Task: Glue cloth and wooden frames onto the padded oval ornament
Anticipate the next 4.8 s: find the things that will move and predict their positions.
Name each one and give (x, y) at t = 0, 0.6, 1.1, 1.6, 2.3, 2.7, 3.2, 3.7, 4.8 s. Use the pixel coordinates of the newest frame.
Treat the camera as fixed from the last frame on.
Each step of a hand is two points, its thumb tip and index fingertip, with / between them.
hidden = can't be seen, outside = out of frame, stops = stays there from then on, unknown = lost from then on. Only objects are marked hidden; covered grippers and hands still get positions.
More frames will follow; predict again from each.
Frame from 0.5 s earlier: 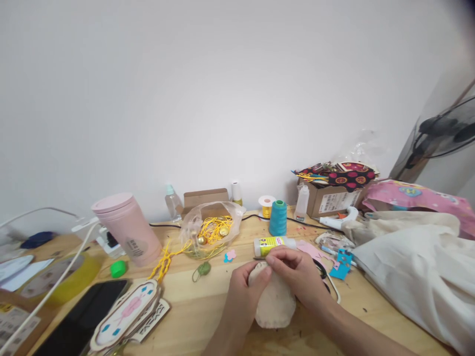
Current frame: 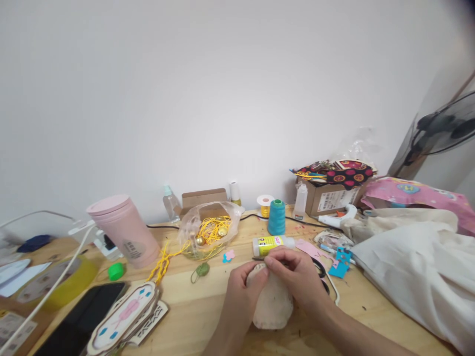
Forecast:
beige padded oval ornament: (271, 297) (269, 295) (271, 295) (271, 294) (269, 290) (267, 288) (268, 288) (268, 294) (264, 307)
left hand: (268, 265)/(275, 269) (266, 263)/(268, 277) (267, 264)/(273, 270) (266, 262)/(271, 265) (262, 260)/(264, 260) (263, 260)/(270, 258) (260, 258)/(266, 266) (253, 253)/(266, 262) (167, 242)/(167, 242)
right hand: (266, 259)/(266, 268) (265, 259)/(263, 265) (266, 260)/(266, 266) (267, 255)/(262, 265) (272, 252)/(264, 265) (271, 262)/(264, 266) (271, 262)/(265, 264) (270, 267)/(263, 270) (280, 249)/(275, 235)

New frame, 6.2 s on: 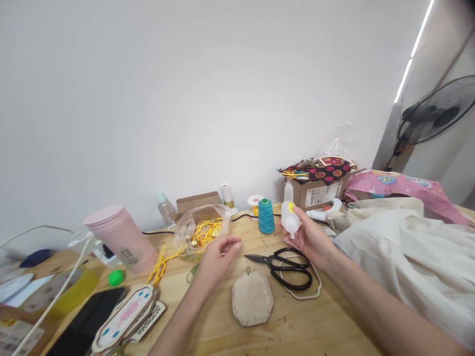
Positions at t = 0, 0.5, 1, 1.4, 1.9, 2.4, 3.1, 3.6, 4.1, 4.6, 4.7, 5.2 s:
white glue bottle with yellow label: (290, 219) (296, 212) (288, 220) (263, 231) (259, 227) stops
short green cord loop: hidden hidden hidden hidden (240, 250) (245, 258) (249, 258) (257, 263) (250, 260) (252, 258) stops
left hand: (241, 243)/(241, 242) (265, 232)/(260, 228) (252, 228)/(250, 226) (242, 244)/(235, 249) (237, 250)/(233, 244) (245, 255)/(238, 248) (251, 257)/(253, 254) (256, 263)/(260, 267) (253, 262)/(257, 267) (254, 263)/(259, 263) (253, 259)/(259, 260) (253, 258)/(257, 259)
right hand: (292, 210)/(287, 209) (297, 202)/(288, 203) (291, 207)/(284, 217) (260, 217)/(261, 228) (251, 246)/(254, 247) (248, 264)/(243, 267) (253, 257)/(250, 263) (255, 248)/(253, 257) (250, 260)/(244, 260) (249, 253)/(251, 265) (249, 252)/(251, 264) (251, 248)/(247, 260)

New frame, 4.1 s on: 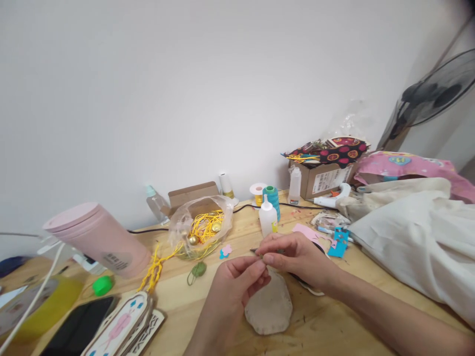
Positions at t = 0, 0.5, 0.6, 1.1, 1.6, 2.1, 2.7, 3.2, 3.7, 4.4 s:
left hand: (266, 261)/(270, 266) (267, 261)/(271, 260) (266, 257)/(271, 257) (264, 256)/(269, 256) (267, 259)/(272, 258) (265, 258)/(274, 257) (268, 262)/(273, 263) (270, 262)/(271, 264) (267, 260)/(272, 259) (262, 256)/(267, 259)
right hand: (263, 259)/(254, 259) (261, 251)/(264, 265) (261, 250)/(264, 264) (263, 245)/(259, 259) (261, 253)/(264, 267) (261, 250)/(267, 267) (262, 251)/(262, 267) (263, 243)/(259, 259) (261, 250)/(266, 267) (276, 227)/(270, 233)

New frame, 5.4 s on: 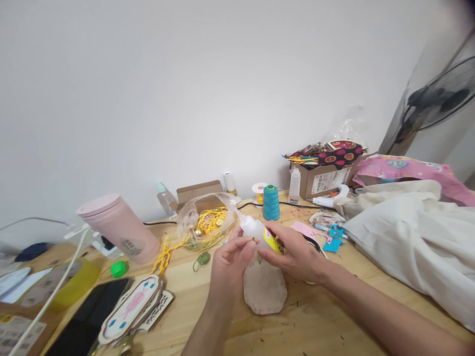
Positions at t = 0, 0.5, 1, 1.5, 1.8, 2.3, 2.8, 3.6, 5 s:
white glue bottle with yellow label: (261, 234) (266, 225) (312, 202) (299, 216) (301, 218) (302, 219) (302, 219) (305, 219) (310, 214)
short green cord loop: (255, 241) (240, 233) (260, 243) (264, 249) (266, 251) stops
left hand: (255, 242)/(257, 240) (239, 235)/(241, 232) (260, 244)/(263, 246) (270, 249)/(267, 259) (270, 251)/(269, 259) (272, 250)/(270, 259) (272, 251)/(270, 260) (273, 251)/(272, 262) (271, 250)/(270, 257)
right hand: (259, 250)/(255, 238) (267, 235)/(275, 213) (319, 190)/(301, 199) (280, 231)/(288, 222) (278, 236)/(294, 233) (277, 236)/(292, 232) (278, 236)/(294, 230) (281, 235)/(295, 226) (293, 229)/(297, 216)

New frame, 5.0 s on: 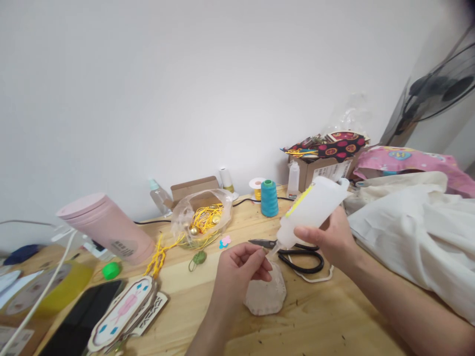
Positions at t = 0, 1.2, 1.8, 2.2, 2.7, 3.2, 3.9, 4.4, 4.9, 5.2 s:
white glue bottle with yellow label: (310, 211) (262, 204) (269, 213) stops
short green cord loop: (265, 251) (252, 241) (259, 249) (265, 284) (268, 311) stops
left hand: (268, 249)/(267, 256) (254, 240)/(256, 247) (260, 248)/(261, 256) (271, 283)/(265, 297) (275, 303)/(272, 319) (273, 301)/(272, 315) (274, 301)/(274, 317) (266, 299)/(274, 330) (260, 316)/(263, 354) (256, 340)/(258, 327)
right hand: (291, 227)/(295, 213) (263, 219)/(264, 223) (266, 227)/(257, 219) (299, 263)/(285, 266) (291, 293)/(278, 294) (294, 294)/(278, 293) (294, 294)/(280, 294) (294, 294)/(280, 295) (295, 292)/(280, 291) (288, 292)/(276, 297)

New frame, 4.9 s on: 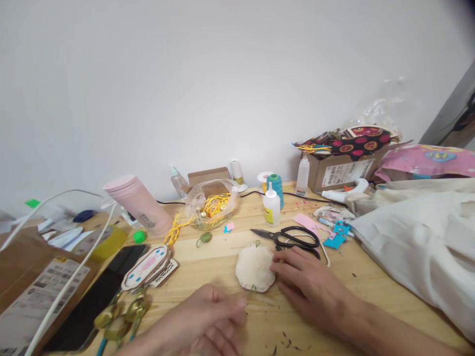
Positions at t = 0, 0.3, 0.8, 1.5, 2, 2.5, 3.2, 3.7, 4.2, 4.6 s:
left hand: (246, 290)/(245, 320) (239, 307)/(244, 299) (236, 279)/(244, 278) (231, 293)/(246, 276) (230, 309)/(250, 290) (237, 315)/(255, 289) (237, 317)/(255, 292) (236, 319)/(252, 291) (237, 320)/(260, 293) (238, 325)/(258, 295)
right hand: (283, 278)/(270, 275) (274, 276)/(263, 279) (260, 264)/(252, 260) (272, 280)/(265, 280) (272, 290)/(257, 288) (269, 295)/(256, 290) (266, 307)/(257, 297) (271, 291)/(258, 297) (279, 302)/(261, 302) (267, 280)/(258, 282)

